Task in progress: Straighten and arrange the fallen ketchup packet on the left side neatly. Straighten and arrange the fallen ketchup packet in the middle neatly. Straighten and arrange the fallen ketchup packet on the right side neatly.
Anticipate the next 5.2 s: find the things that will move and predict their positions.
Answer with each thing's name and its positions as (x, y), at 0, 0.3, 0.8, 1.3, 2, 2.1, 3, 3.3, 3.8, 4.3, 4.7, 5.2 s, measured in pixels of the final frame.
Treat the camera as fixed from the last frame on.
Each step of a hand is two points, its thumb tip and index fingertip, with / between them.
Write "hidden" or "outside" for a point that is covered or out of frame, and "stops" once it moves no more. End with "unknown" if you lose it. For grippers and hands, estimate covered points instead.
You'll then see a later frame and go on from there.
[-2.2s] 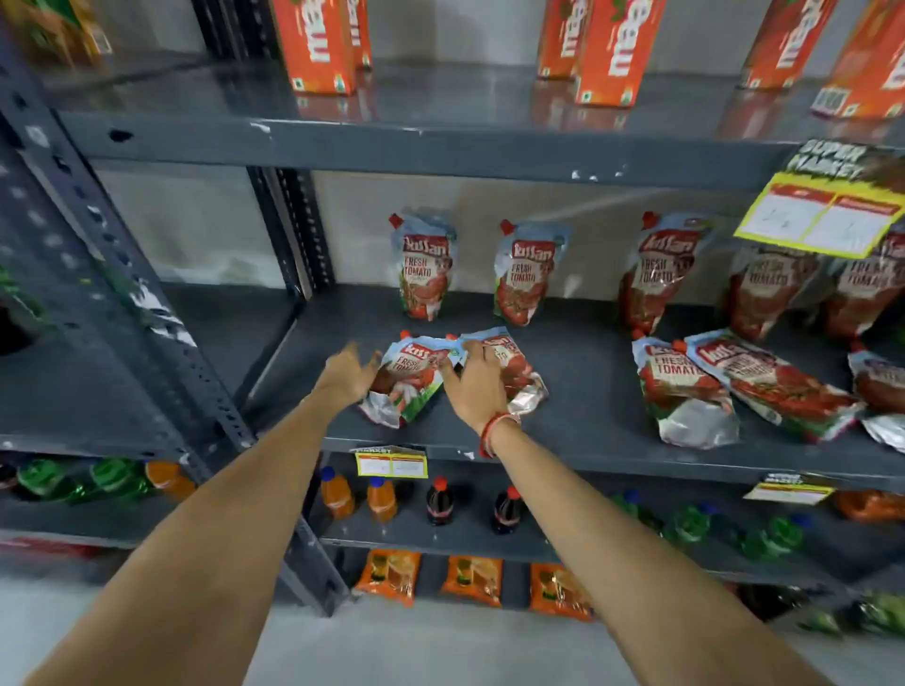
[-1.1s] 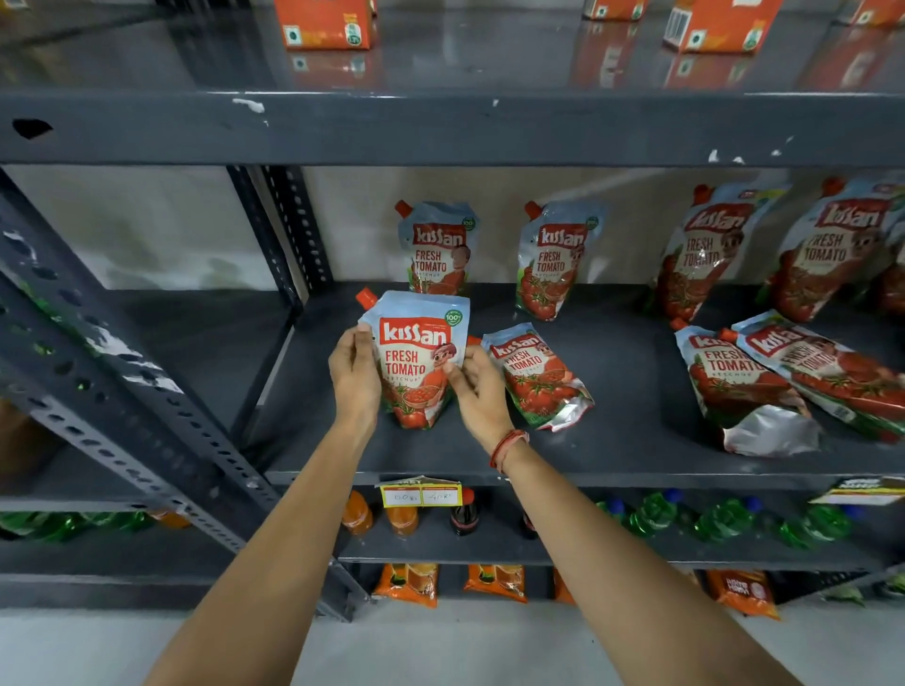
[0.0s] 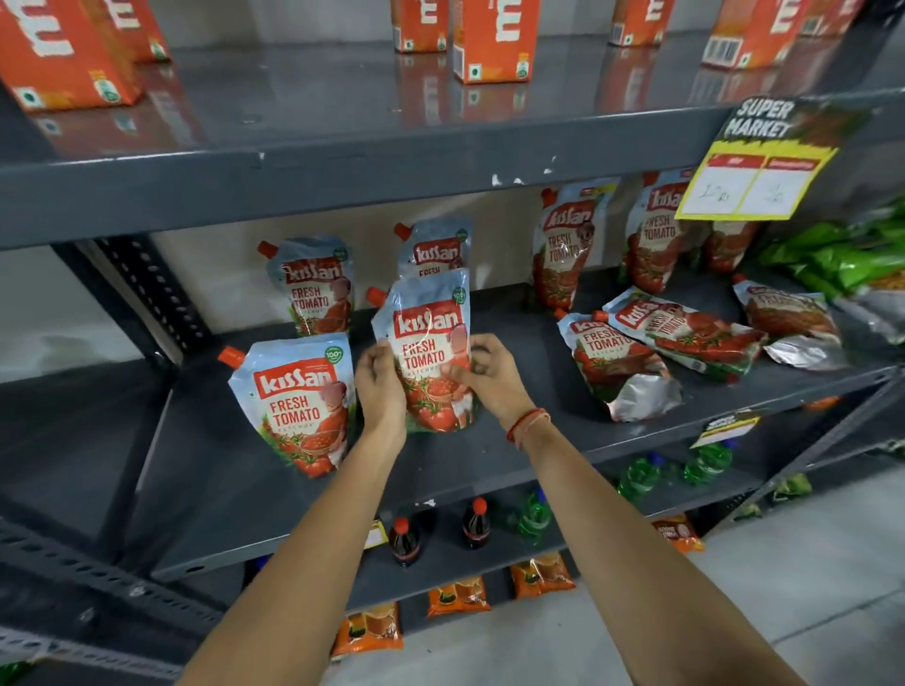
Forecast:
small Kissan ketchup pouch: (428, 352) (431, 367) (423, 375) stops
large Kissan ketchup pouch: (617, 366) (617, 366) (617, 366) (613, 361) (593, 375) (598, 358) (577, 331) stops
large Kissan ketchup pouch: (684, 334) (684, 334) (684, 334) (684, 334) (684, 334) (684, 334) (684, 334) (670, 335) (682, 336) (759, 268) (754, 279) (754, 279)
left hand: (385, 343)/(390, 342) (387, 368)/(397, 369) (472, 401)/(457, 390) (591, 354)/(571, 353) (578, 321)/(556, 358) (583, 302)/(572, 333) (681, 310)/(642, 285) (656, 326)/(619, 327) (651, 313)/(631, 324) (718, 231)/(713, 253) (708, 322)/(680, 326) (756, 303)/(728, 315)
right hand: (441, 371)/(461, 350) (444, 383)/(459, 368) (527, 331)/(531, 326) (639, 345)/(651, 344) (608, 327)/(598, 349) (610, 319)/(597, 336) (678, 257)/(664, 267) (671, 306)/(673, 310) (694, 302)/(695, 324) (755, 231)/(755, 230) (795, 247)/(789, 255) (808, 307)/(810, 321)

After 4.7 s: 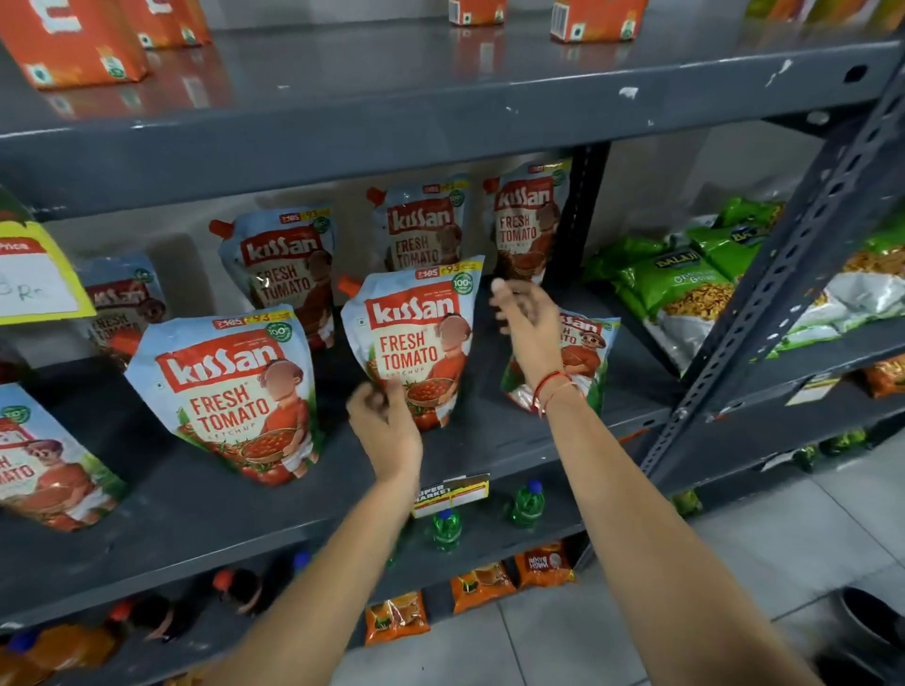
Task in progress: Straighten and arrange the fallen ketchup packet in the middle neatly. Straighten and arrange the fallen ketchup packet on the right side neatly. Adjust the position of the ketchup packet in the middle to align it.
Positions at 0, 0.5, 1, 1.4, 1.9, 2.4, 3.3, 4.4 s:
large Kissan ketchup pouch: (416, 341) (416, 341) (416, 341) (416, 341) (416, 341) (416, 341) (416, 341) (474, 358)
large Kissan ketchup pouch: (577, 359) (556, 362) (568, 350) (597, 290) (585, 307) (611, 316) (634, 321) (634, 321)
left hand: (394, 377)/(380, 379) (516, 339)/(503, 350) (548, 304)/(553, 339) (562, 245)/(557, 265) (582, 320)/(557, 301) (604, 394)/(572, 353) (465, 410)/(471, 401) (483, 435)/(451, 396)
right hand: (494, 285)/(495, 293) (589, 339)/(603, 353) (598, 321)/(596, 322) (628, 264)/(629, 269) (636, 260)/(618, 266) (617, 332)/(617, 324) (544, 367)/(555, 366) (493, 397)/(497, 381)

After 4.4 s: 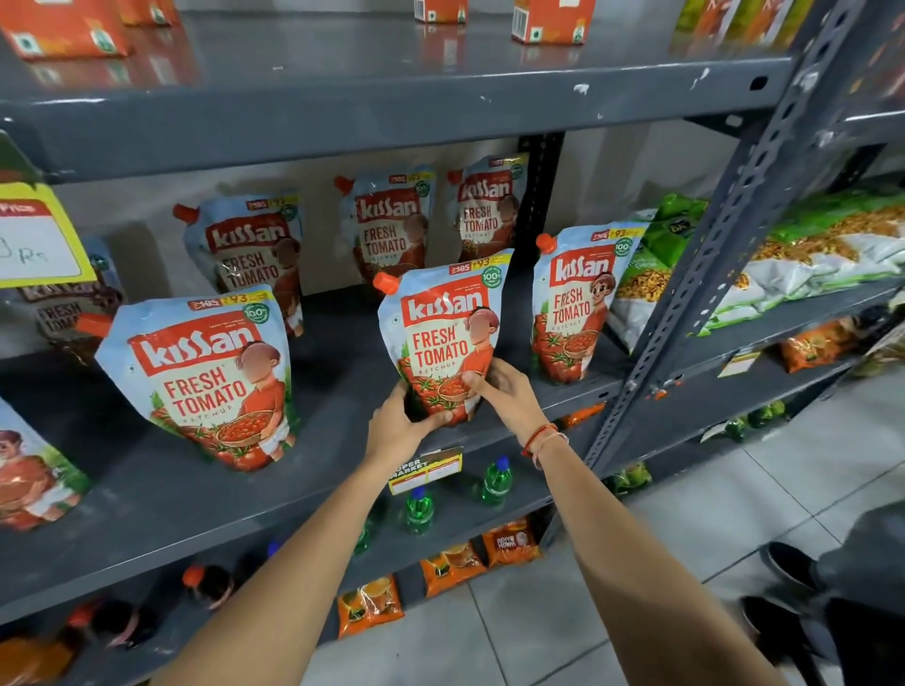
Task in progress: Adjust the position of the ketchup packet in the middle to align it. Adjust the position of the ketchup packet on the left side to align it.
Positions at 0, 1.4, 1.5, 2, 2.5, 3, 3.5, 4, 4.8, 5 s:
small Kissan ketchup pouch: (28, 470) (28, 470) (28, 470) (28, 470) (28, 470) (28, 470) (5, 439) (54, 457) stops
large Kissan ketchup pouch: (205, 378) (229, 370) (229, 372) (289, 378) (304, 374) (319, 370) stops
large Kissan ketchup pouch: (443, 337) (460, 345) stops
left hand: (452, 411)/(420, 377) (251, 455)/(221, 405) (252, 452)/(224, 405) (296, 462)/(270, 420) (301, 461)/(276, 419) (82, 521)/(71, 501) (10, 531)/outside (47, 545)/(35, 518) outside outside
right hand: (460, 374)/(464, 360) (240, 426)/(276, 381) (231, 426)/(270, 388) (287, 432)/(312, 404) (302, 431)/(326, 407) (274, 473)/(284, 469) (5, 504)/(62, 454) (80, 512)/(112, 478) (63, 538)/(80, 527) outside

